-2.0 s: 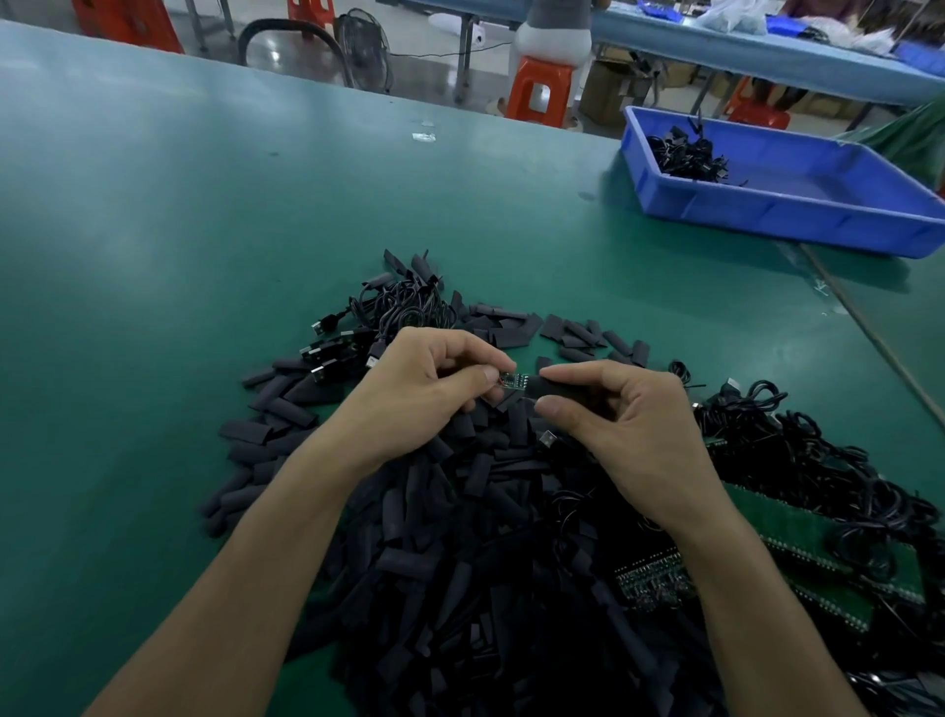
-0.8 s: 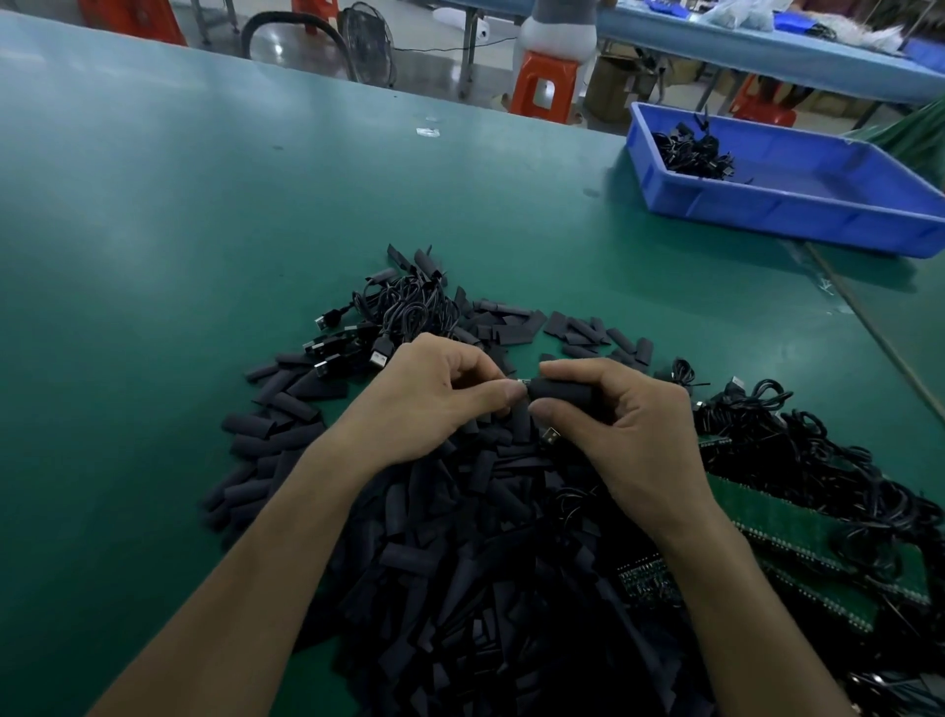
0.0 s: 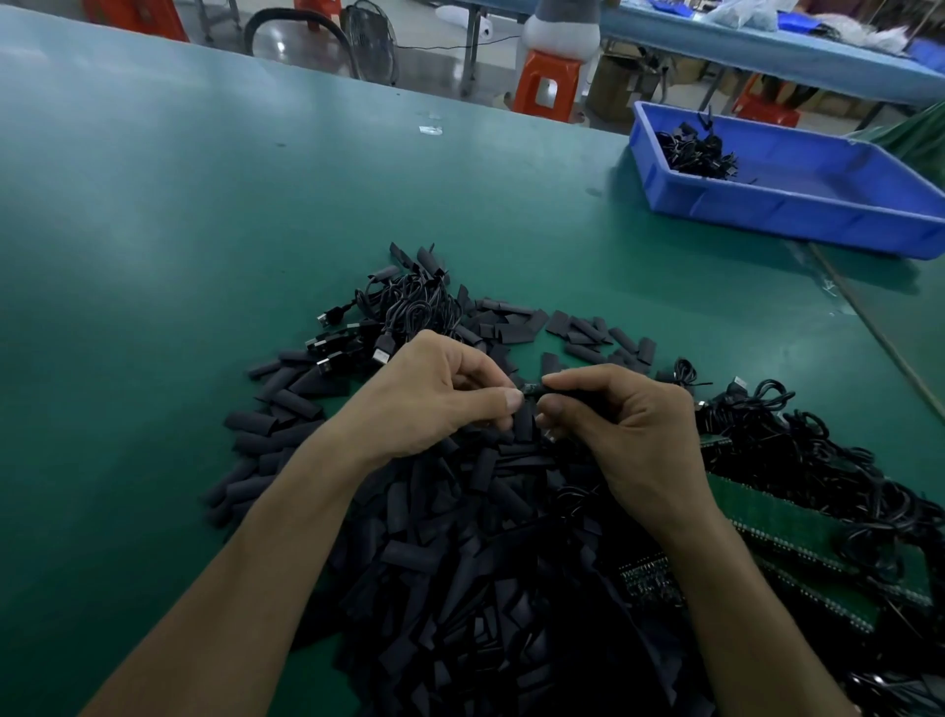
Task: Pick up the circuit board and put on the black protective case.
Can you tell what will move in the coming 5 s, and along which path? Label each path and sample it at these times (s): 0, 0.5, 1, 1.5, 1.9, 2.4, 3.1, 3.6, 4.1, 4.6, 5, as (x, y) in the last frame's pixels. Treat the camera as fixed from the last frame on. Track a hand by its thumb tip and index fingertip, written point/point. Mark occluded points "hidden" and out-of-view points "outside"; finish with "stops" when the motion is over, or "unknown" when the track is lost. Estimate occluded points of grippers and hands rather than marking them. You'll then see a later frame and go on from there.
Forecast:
black protective sleeve: (567, 395) (559, 394) (553, 366) (554, 365) (548, 365) (527, 307) hidden hidden hidden hidden hidden
small circuit board with black cable: hidden hidden hidden hidden hidden hidden hidden (643, 397) (634, 413) (638, 421) (642, 408)
left hand: (516, 398)/(512, 408) (523, 393)/(520, 406) (527, 389)/(523, 400) (532, 385)/(523, 401) (522, 378)/(516, 390) (511, 334)/(509, 355) (442, 255)/(406, 256) (657, 438)/(633, 407) (635, 434)/(626, 414) (635, 448)/(632, 429) (629, 436)/(637, 420)
right hand: (544, 401)/(547, 376) (534, 404)/(542, 365) (563, 371)/(580, 346) (563, 370)/(583, 337) (556, 376)/(579, 343) (566, 371)/(577, 316) (638, 417)/(655, 413) (633, 410)/(654, 396) (630, 424)/(642, 417) (642, 435)/(639, 425) (661, 429)/(654, 419)

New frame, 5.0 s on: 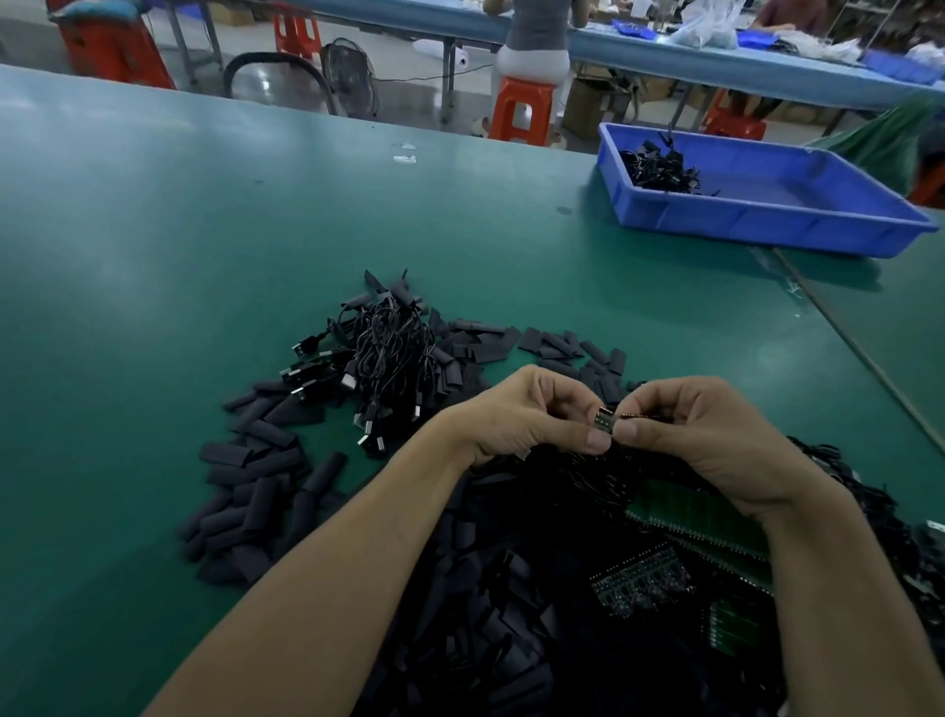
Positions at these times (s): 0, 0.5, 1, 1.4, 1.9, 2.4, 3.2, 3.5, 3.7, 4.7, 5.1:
small circuit board with black cable: (602, 420) (519, 319) (356, 260) (491, 358) (464, 376) (473, 370) (490, 383) (489, 386) (488, 388) (485, 400) (487, 405)
black protective sleeve: hidden hidden hidden hidden hidden (512, 384) (524, 388) (520, 388) (519, 391) (515, 407) (510, 410)
strip of circuit boards with cables: (635, 420) (654, 369) (607, 438) hidden hidden hidden hidden hidden hidden hidden hidden
left hand: (594, 447)/(597, 432) (539, 322)/(538, 325) (378, 268)/(385, 275) (468, 361)/(482, 332) (452, 380)/(447, 380) (461, 385)/(455, 370) (473, 392)/(472, 383) (475, 395)/(474, 389) (474, 394)/(473, 388) (476, 405)/(472, 418) (479, 414)/(478, 421)
right hand: (615, 440)/(610, 430) (652, 356)/(671, 359) (585, 435)/(605, 435) (505, 409)/(509, 410) (478, 433)/(470, 422) (528, 381)/(515, 373) (510, 391)/(515, 372) (506, 398)/(517, 370) (503, 403)/(513, 370) (499, 415)/(502, 391) (498, 411)/(498, 392)

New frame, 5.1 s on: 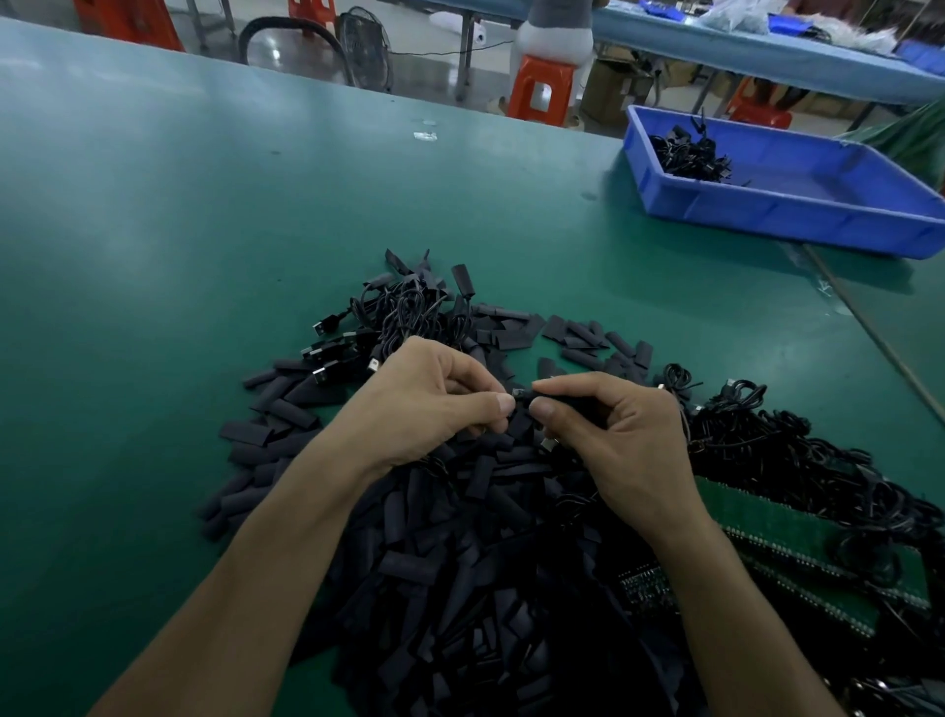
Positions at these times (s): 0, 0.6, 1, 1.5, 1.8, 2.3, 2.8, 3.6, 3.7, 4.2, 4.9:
black protective sleeve: (561, 402) (549, 385) (538, 375) (541, 372) (539, 372) (458, 227) (511, 312) stops
small circuit board with black cable: hidden hidden hidden hidden hidden hidden hidden (631, 396) (630, 397) (540, 304) (513, 366)
strip of circuit boards with cables: hidden hidden hidden hidden hidden hidden (659, 400) (664, 397) (665, 398) (674, 381) hidden
left hand: (510, 403)/(510, 410) (505, 404)/(507, 413) (511, 401)/(508, 408) (519, 398)/(517, 409) (512, 390)/(510, 407) (436, 239)/(436, 265) (480, 253)/(467, 254) (633, 421)/(619, 419) (631, 422)/(621, 421) (561, 314)/(583, 323) (494, 366)/(515, 343)
right hand: (533, 402)/(535, 382) (533, 389)/(560, 350) (544, 381)/(564, 357) (548, 379)/(565, 346) (560, 379)/(560, 346) (620, 469)/(615, 414) (649, 410)/(644, 401) (633, 400)/(631, 401) (642, 405)/(628, 402) (646, 387)/(656, 382) (532, 416)/(539, 399)

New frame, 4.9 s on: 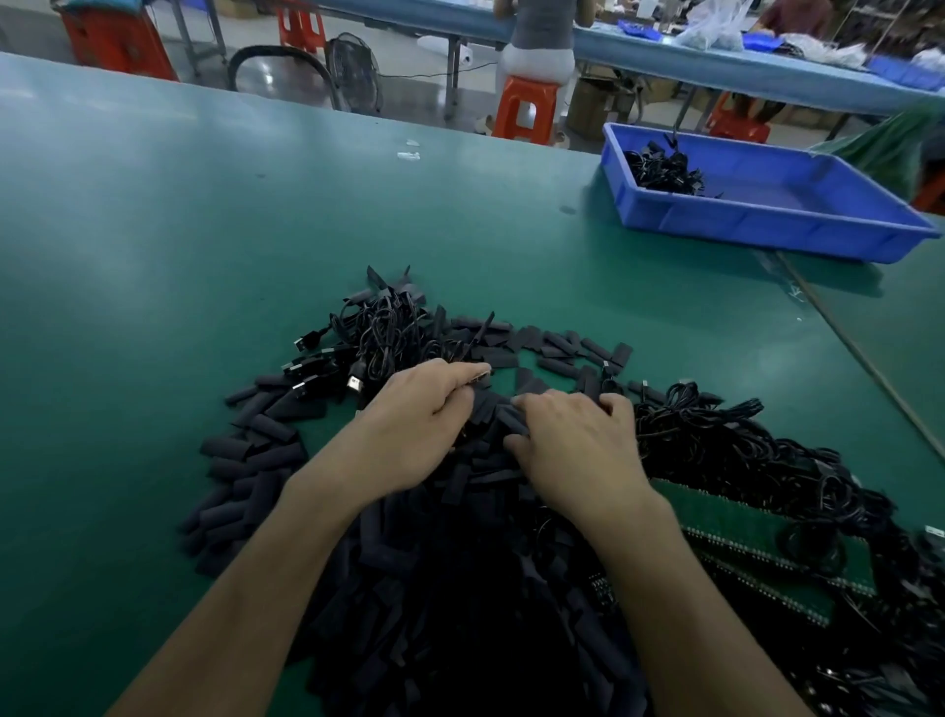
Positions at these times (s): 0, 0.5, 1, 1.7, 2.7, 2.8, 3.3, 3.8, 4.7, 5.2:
small circuit board with black cable: (484, 375) (488, 395) (490, 400) (496, 413) (495, 423) (494, 423) (494, 426) (487, 423) (494, 425) (495, 427)
black protective sleeve: hidden hidden (533, 403) (539, 421) (529, 433) stops
left hand: (466, 377)/(487, 354) (477, 399)/(480, 402) (476, 395)/(482, 407) (484, 398)/(495, 416) (493, 415)/(484, 407) (493, 416)/(481, 410) (491, 432)/(479, 448) (473, 419)/(463, 452) (482, 426)/(472, 440) (487, 429)/(482, 441)
right hand: (505, 424)/(513, 407) (515, 397)/(505, 399) (523, 411)/(516, 388) (513, 423)/(516, 405) (500, 444)/(494, 408) (501, 442)/(494, 410) (512, 434)/(508, 411) (506, 440)/(502, 408) (510, 434)/(508, 414) (510, 436)/(504, 415)

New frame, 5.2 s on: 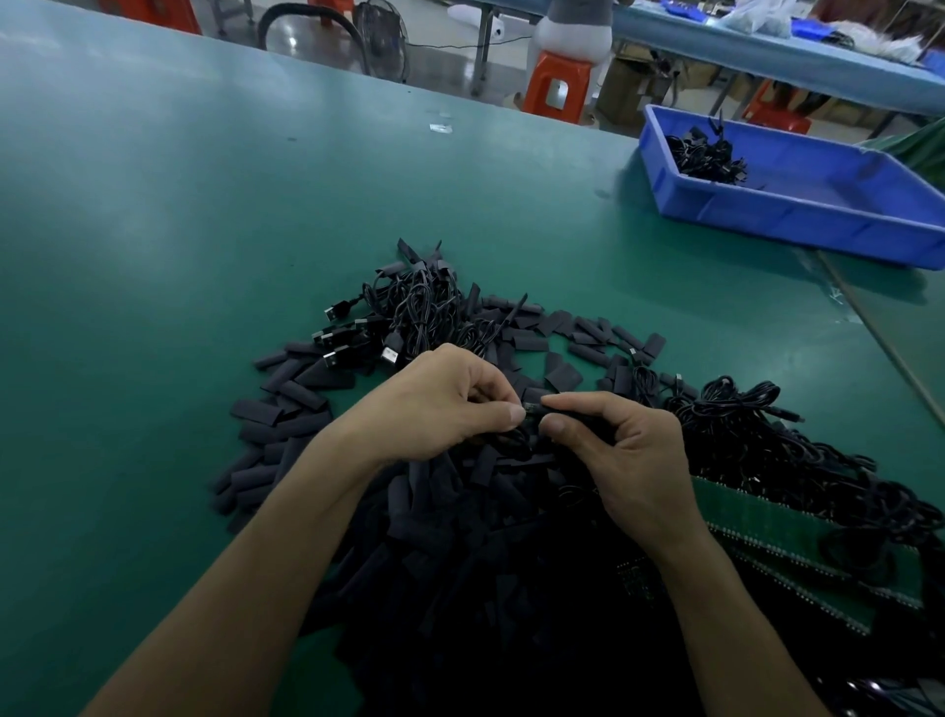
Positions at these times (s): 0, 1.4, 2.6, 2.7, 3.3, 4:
black protective sleeve: (571, 420) (560, 377) (559, 386) (556, 388) (494, 287) hidden
left hand: (523, 411)/(517, 423) (548, 417)/(509, 391) (556, 419)/(501, 396) (555, 418)/(500, 397) (488, 313)/(477, 301) (446, 264)/(427, 245)
right hand: (549, 420)/(545, 398) (560, 385)/(580, 353) (565, 372)/(583, 357) (562, 375)/(578, 356) (608, 405)/(591, 362) (601, 459)/(601, 400)

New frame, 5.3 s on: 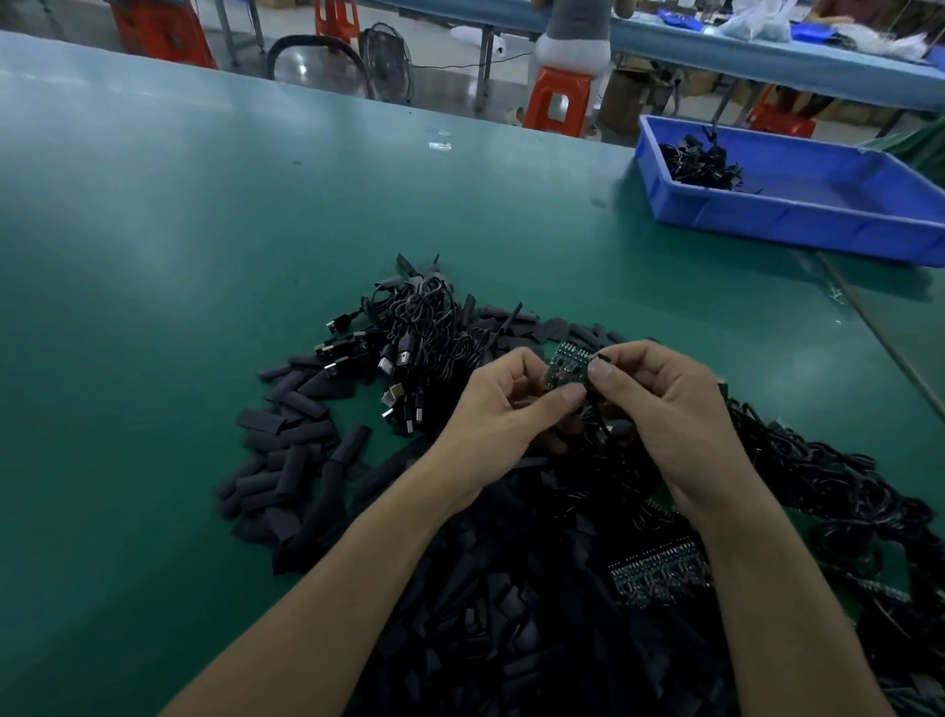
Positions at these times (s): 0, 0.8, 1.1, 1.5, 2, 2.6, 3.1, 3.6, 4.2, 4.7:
small circuit board with black cable: (558, 364) (546, 364) (512, 329) (483, 279) (475, 329) (492, 361) (509, 378) (521, 381) (524, 384) (524, 389)
black protective sleeve: hidden hidden hidden hidden hidden (535, 408) (548, 380) (559, 385) (562, 388) (554, 396)
strip of circuit boards with cables: (577, 364) (564, 364) (617, 343) (622, 328) hidden hidden hidden hidden hidden hidden
left hand: (577, 393)/(553, 400) (558, 378)/(557, 383) (526, 338)/(541, 352) (471, 284)/(483, 291) (459, 317)/(475, 337) (474, 357)/(480, 366) (494, 378)/(496, 383) (505, 379)/(508, 380) (507, 382)/(512, 386) (514, 388)/(519, 391)
right hand: (587, 364)/(584, 368) (565, 358)/(547, 376) (625, 330)/(617, 340) (633, 325)/(635, 321) (469, 442)/(487, 430) (513, 411)/(527, 403) (556, 387)/(550, 359) (542, 386)/(547, 365) (545, 398)/(550, 367) (539, 410)/(536, 380)

